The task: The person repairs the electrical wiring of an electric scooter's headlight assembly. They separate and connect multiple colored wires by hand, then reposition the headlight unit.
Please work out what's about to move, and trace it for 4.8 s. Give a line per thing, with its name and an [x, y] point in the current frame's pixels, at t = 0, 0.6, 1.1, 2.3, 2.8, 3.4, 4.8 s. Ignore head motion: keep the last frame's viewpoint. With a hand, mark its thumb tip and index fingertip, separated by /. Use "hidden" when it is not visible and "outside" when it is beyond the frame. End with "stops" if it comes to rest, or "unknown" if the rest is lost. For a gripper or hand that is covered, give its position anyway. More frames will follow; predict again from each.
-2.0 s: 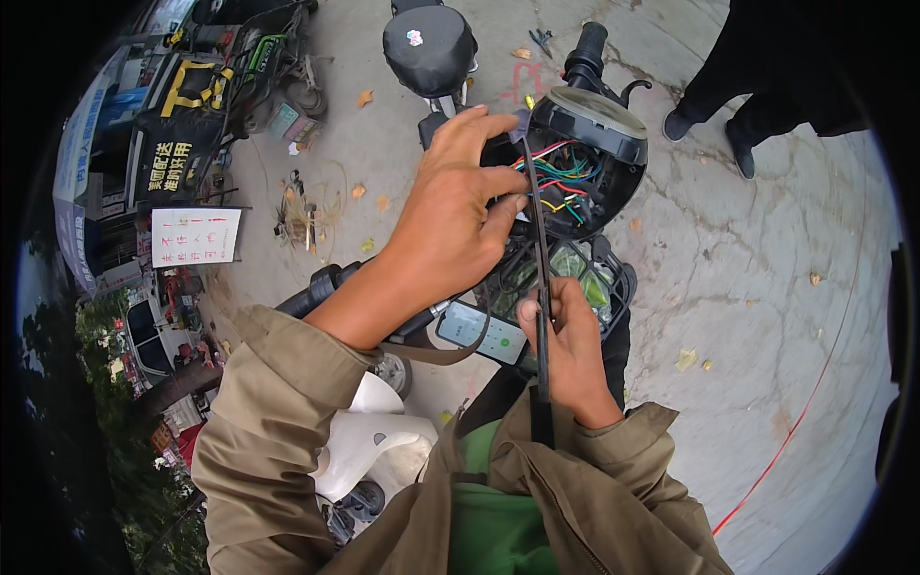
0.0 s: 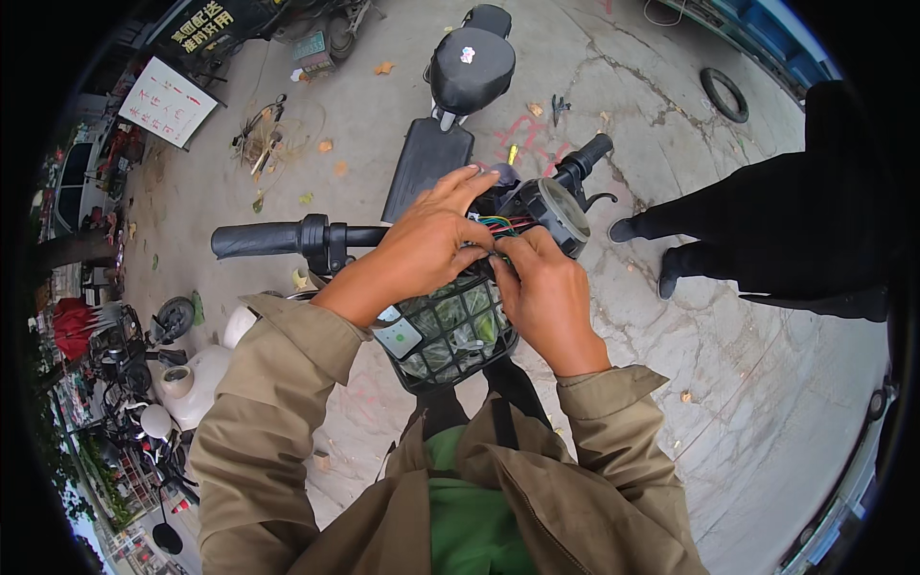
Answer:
bundle of colored wires: [502, 230] [509, 241] [510, 239] [509, 233] [504, 239] [495, 241] [488, 250]
right hand: [499, 262]/[502, 243] [542, 317]/[562, 337] [518, 266]/[521, 257] [507, 259]/[510, 248] [514, 278]/[521, 268] [497, 324]/[511, 311] [487, 318]/[507, 299]

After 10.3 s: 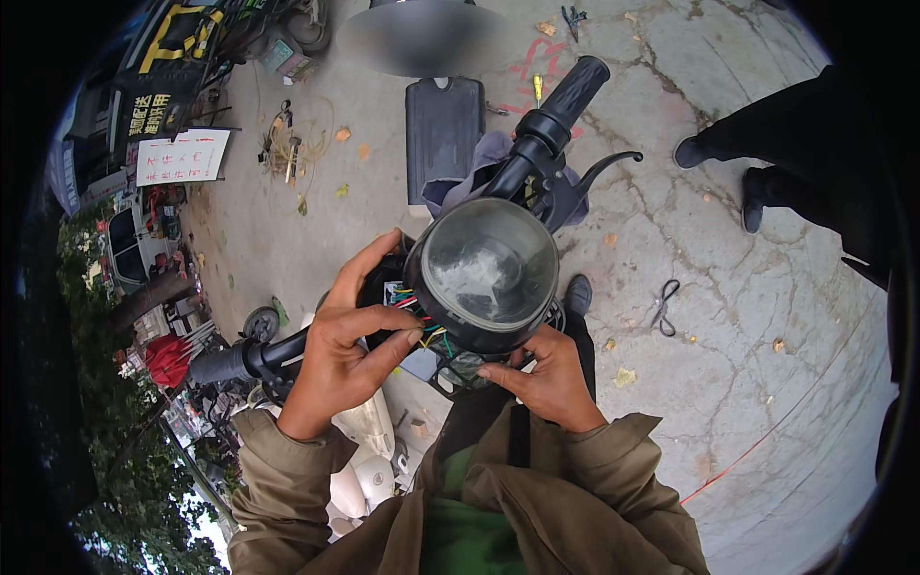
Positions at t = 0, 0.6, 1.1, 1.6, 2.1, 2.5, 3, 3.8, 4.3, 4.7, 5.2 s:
bundle of colored wires: [424, 322] [428, 317] [429, 321] [432, 320] [432, 319] [433, 318] [429, 318] [431, 318] [431, 318] [431, 317] [395, 306]
right hand: [479, 372]/[503, 358] [483, 368]/[506, 351] [481, 361]/[508, 352] [482, 359]/[508, 351] [482, 360]/[508, 350] [483, 360]/[508, 352] [479, 359]/[507, 350] [484, 360]/[505, 337] [484, 363]/[504, 337] [485, 367]/[503, 341] [484, 363]/[503, 350]

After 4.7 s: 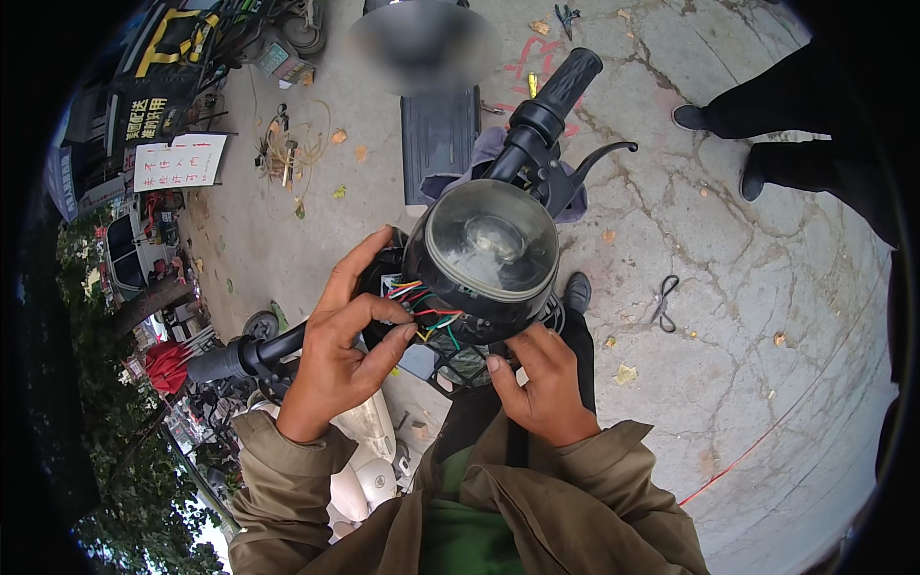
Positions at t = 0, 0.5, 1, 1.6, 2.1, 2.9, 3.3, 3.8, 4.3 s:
round black scooter headlight: [484, 253] [472, 275] [484, 254] [485, 264] [487, 255] stops
bundle of colored wires: [428, 312] [392, 301] [422, 312] [416, 315] [428, 313] [430, 311] [434, 303] [439, 294] [444, 286]
left hand: [407, 331]/[404, 322] [405, 328]/[400, 317] [407, 328]/[401, 320] [404, 327]/[400, 319] [404, 328]/[399, 322] [402, 329]/[401, 320] [384, 327]/[384, 319] [406, 307]/[400, 303] [411, 302]/[408, 293]
right hand: [484, 363]/[502, 336] [483, 359]/[503, 345] [484, 353]/[508, 355] [483, 350]/[509, 352] [488, 345]/[509, 342] [487, 349]/[506, 342] [501, 349]/[518, 333] [503, 359]/[518, 339] [528, 338]/[539, 318]

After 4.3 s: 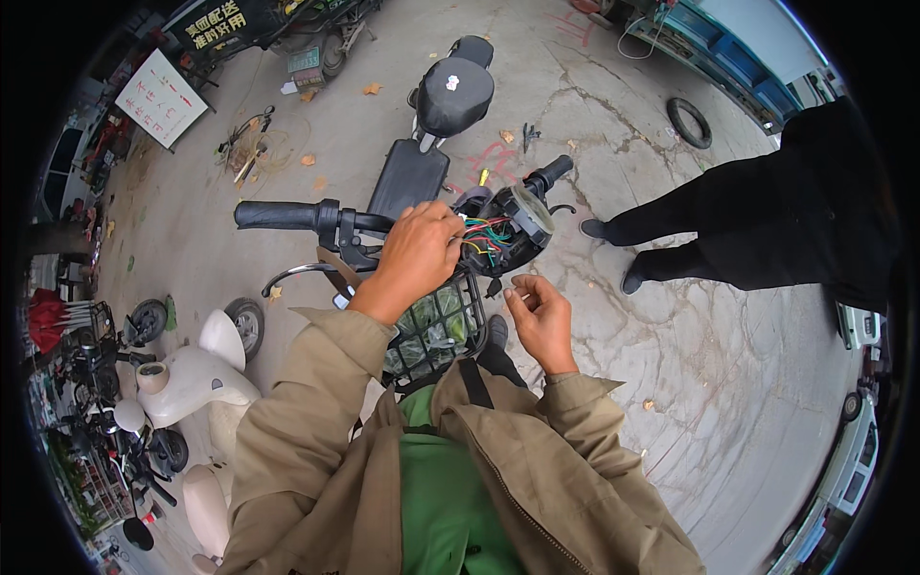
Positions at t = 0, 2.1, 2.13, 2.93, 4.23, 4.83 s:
left hand: [455, 242]/[456, 236] [459, 246]/[476, 234] [459, 247]/[475, 235] [464, 249]/[465, 243] [468, 245]/[462, 246] [457, 237]/[459, 235]
right hand: [507, 293]/[513, 285] [479, 257]/[485, 255] [476, 257]/[483, 255] [478, 254]/[486, 254] [480, 254]/[479, 249] [478, 253]/[478, 251]

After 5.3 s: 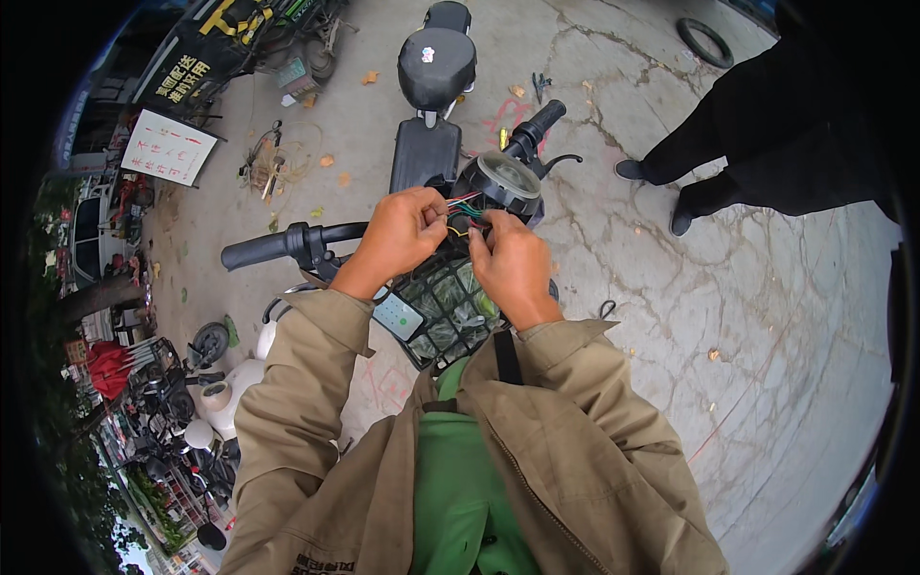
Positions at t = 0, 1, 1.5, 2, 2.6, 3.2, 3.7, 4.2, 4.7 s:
bundle of colored wires: [463, 214] [461, 222] [458, 227] [453, 228] [453, 229] [449, 225] [445, 227] stops
left hand: [441, 223]/[441, 218] [435, 230]/[434, 229] [428, 234]/[427, 231] stops
right hand: [474, 233]/[485, 220] [480, 274]/[480, 270] [494, 267]/[473, 283] [491, 272]/[471, 286] [477, 285]/[471, 291] [477, 278]/[473, 286] [478, 275]/[475, 278] [477, 269]/[474, 272] [476, 272]/[481, 270]

